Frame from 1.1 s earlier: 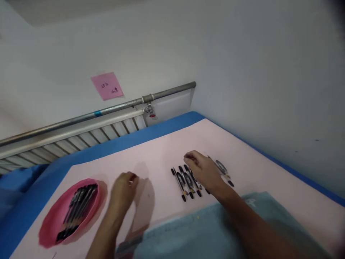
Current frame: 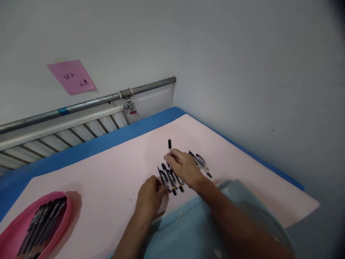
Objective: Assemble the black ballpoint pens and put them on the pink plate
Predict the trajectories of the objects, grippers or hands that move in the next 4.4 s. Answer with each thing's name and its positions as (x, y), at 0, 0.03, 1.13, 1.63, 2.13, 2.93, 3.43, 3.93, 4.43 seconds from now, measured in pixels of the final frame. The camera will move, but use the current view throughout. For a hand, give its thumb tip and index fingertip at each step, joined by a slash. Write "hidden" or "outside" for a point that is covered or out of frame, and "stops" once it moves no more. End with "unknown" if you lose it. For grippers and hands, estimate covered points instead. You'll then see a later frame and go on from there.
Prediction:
clear pen barrel with black grip: (170, 153) (171, 152) (140, 183) (142, 183) (142, 183) (142, 172) (159, 162) (150, 176) (143, 182)
thin black ink refill: (161, 178) (161, 178) (125, 165) (125, 164) (126, 164) (143, 156) hidden hidden hidden
left hand: (164, 183)/(161, 186) (164, 184)/(161, 186) (131, 168)/(128, 166) (133, 167)/(130, 166) (133, 166)/(130, 166) (142, 170)/(144, 167) (168, 190)/(175, 191) (133, 173)/(131, 171) (137, 176)/(138, 172)
right hand: (166, 156)/(170, 163) (166, 156)/(170, 163) (153, 186)/(158, 191) (154, 185)/(159, 189) (154, 185)/(158, 187) (154, 173)/(157, 178) (161, 163)/(164, 169) (158, 177)/(160, 179) (156, 181)/(158, 183)

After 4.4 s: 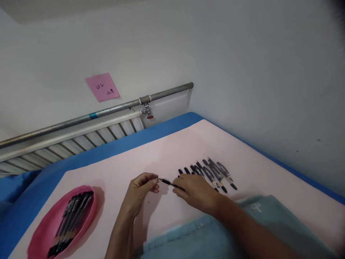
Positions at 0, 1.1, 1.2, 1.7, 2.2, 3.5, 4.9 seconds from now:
clear pen barrel with black grip: (174, 186) (166, 185) (165, 183) (164, 180) (164, 180) (186, 159) (166, 177)
small silver pen tip: (158, 179) hidden hidden hidden hidden (172, 147) hidden
clear pen cap with black clip: hidden hidden hidden hidden hidden (179, 182) (157, 168)
left hand: (157, 179)/(157, 176) (155, 172)/(153, 172) (152, 171)/(150, 172) (149, 171)/(148, 171) (149, 171)/(147, 171) (184, 188)/(186, 187) (164, 173)/(163, 172)
right hand: (175, 187)/(177, 189) (167, 190)/(165, 185) (167, 192)/(168, 185) (170, 185)/(168, 187) (171, 185)/(169, 184) (188, 163)/(186, 164) (168, 183)/(167, 183)

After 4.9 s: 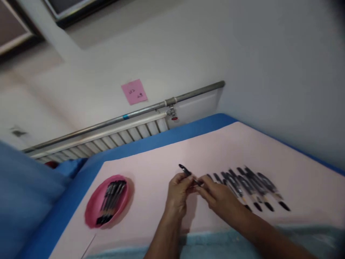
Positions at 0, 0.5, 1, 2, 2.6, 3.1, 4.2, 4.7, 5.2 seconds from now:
clear pen barrel with black grip: (194, 180) (101, 194) hidden hidden hidden hidden hidden hidden hidden
clear pen cap with black clip: (184, 170) (106, 181) hidden hidden hidden hidden hidden hidden hidden
clear pen barrel with black grip: (218, 195) (218, 195) (218, 195) (201, 190) (205, 177) (212, 174) (197, 192) (203, 182) (218, 172)
thin black ink refill: hidden hidden hidden hidden hidden (191, 187) (172, 168) (187, 165) hidden
clear pen cap with black clip: hidden hidden hidden (205, 195) (202, 203) stops
left hand: (192, 175)/(190, 174) (107, 189)/(109, 188) unknown
right hand: (196, 186)/(195, 186) (195, 190)/(194, 187) (209, 175)/(207, 176) (230, 166)/(223, 167) (205, 180)/(208, 188) (208, 176)/(212, 184) (199, 196)/(204, 202) (202, 184)/(204, 192) (213, 173)/(218, 181)

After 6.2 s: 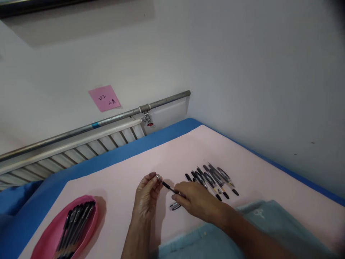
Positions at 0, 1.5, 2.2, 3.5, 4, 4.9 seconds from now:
clear pen barrel with black grip: (175, 191) (170, 193) (171, 195) (176, 209) (185, 180) (170, 197)
small silver pen tip: (158, 176) (159, 178) hidden (155, 181) (174, 157) hidden
clear pen cap with black clip: (175, 206) (175, 206) hidden hidden (176, 203) (155, 182)
left hand: (157, 176)/(153, 173) (156, 175)/(162, 175) (160, 177)/(162, 181) (156, 180)/(160, 180) (177, 204)/(175, 203) (156, 181)/(154, 177)
right hand: (175, 194)/(179, 199) (169, 195)/(169, 199) (169, 197)/(167, 200) (171, 199)/(170, 212) (181, 174)/(179, 183) (170, 200)/(173, 207)

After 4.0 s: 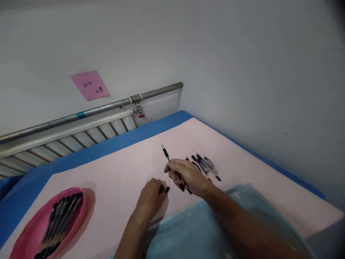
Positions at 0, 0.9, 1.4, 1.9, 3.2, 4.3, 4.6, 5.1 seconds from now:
clear pen barrel with black grip: (173, 168) (159, 184) (156, 178) (32, 227) hidden hidden hidden hidden
clear pen cap with black clip: (164, 190) (144, 171) (144, 165) (37, 210) hidden hidden hidden hidden
clear pen barrel with black grip: (180, 172) (180, 172) hidden hidden (179, 166) (167, 178) stops
thin black ink refill: hidden hidden hidden hidden (186, 182) (142, 165) stops
left hand: (165, 191)/(163, 190) (146, 170)/(144, 167) (149, 169)/(150, 169) (47, 212)/(42, 216) (178, 169)/(177, 172) (146, 165)/(144, 166) stops
right hand: (169, 163)/(167, 171) (158, 187)/(161, 193) (154, 181)/(156, 188) (158, 180)/(160, 185) (181, 162)/(181, 168) (166, 181)/(171, 186) stops

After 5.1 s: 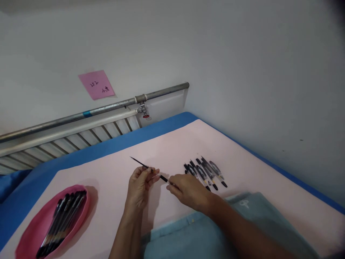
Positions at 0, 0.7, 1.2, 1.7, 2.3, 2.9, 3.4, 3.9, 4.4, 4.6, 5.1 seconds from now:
clear pen barrel with black grip: (170, 183) (171, 177) (189, 161) (188, 164) (187, 165) (175, 177) (174, 183) (168, 183) (164, 178) stops
thin black ink refill: (146, 166) (156, 162) hidden hidden hidden hidden hidden hidden hidden hidden hidden
small silver pen tip: hidden hidden hidden hidden hidden (155, 170) (159, 178) hidden hidden hidden hidden
left hand: (152, 168)/(148, 169) (159, 171)/(160, 167) (195, 188)/(201, 188) (191, 193)/(193, 196) (195, 197)/(197, 201) (155, 172)/(155, 166) (158, 176)/(158, 174) (156, 170)/(156, 171) (151, 167)/(151, 167) (149, 167)/(148, 167) (147, 167)/(147, 167)
right hand: (169, 185)/(173, 190) (170, 178)/(172, 183) (185, 160)/(189, 168) (183, 163)/(188, 171) (182, 164)/(186, 171) (174, 179)/(174, 182) (172, 183)/(174, 186) (166, 183)/(164, 185) (167, 181)/(167, 184) (164, 186)/(163, 180) (166, 180)/(164, 185)

